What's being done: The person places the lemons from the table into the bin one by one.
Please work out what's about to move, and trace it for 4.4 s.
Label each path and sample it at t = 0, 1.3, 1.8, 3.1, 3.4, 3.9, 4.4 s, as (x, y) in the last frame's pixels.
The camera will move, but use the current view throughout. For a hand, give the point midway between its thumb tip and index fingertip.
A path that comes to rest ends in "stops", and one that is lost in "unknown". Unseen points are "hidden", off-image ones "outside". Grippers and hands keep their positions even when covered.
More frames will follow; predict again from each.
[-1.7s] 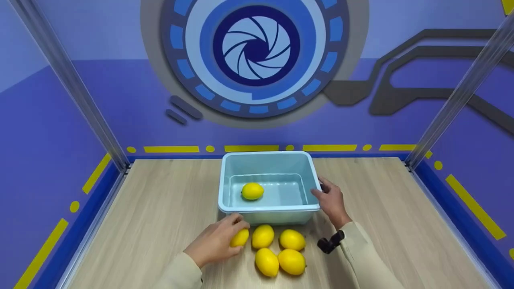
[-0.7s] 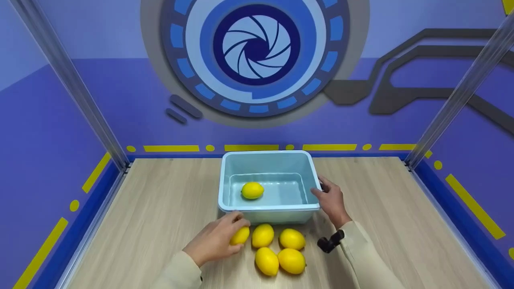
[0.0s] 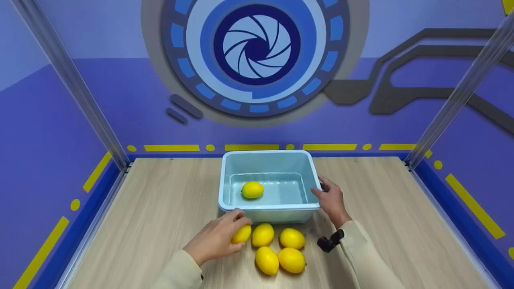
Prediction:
yellow lemon: (241, 234) (244, 229) (245, 226) (245, 217) (244, 215) (244, 212) (245, 208)
left hand: (252, 236) (257, 231) (258, 228) (256, 219) (255, 217) (256, 213) (256, 209)

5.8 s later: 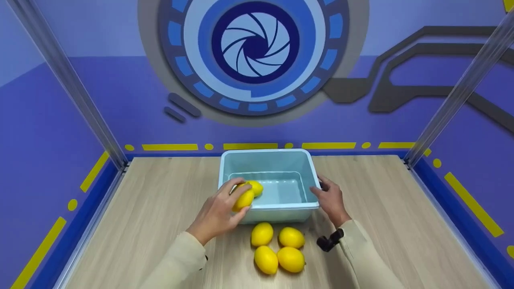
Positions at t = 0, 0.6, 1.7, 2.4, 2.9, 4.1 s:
yellow lemon: (243, 199) (242, 196) (243, 193) (244, 191) stops
left hand: (253, 200) (253, 198) (255, 194) (255, 193) (255, 192) (255, 188)

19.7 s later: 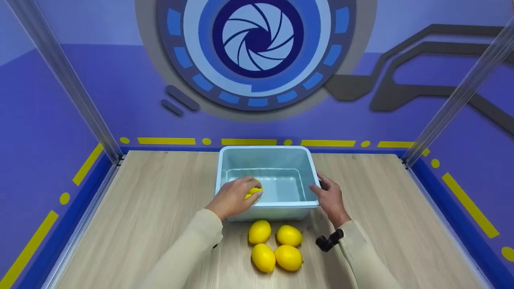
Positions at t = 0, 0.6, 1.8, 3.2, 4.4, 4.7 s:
left hand: (264, 195) (267, 196) (269, 198) (273, 204) (274, 212) (274, 213)

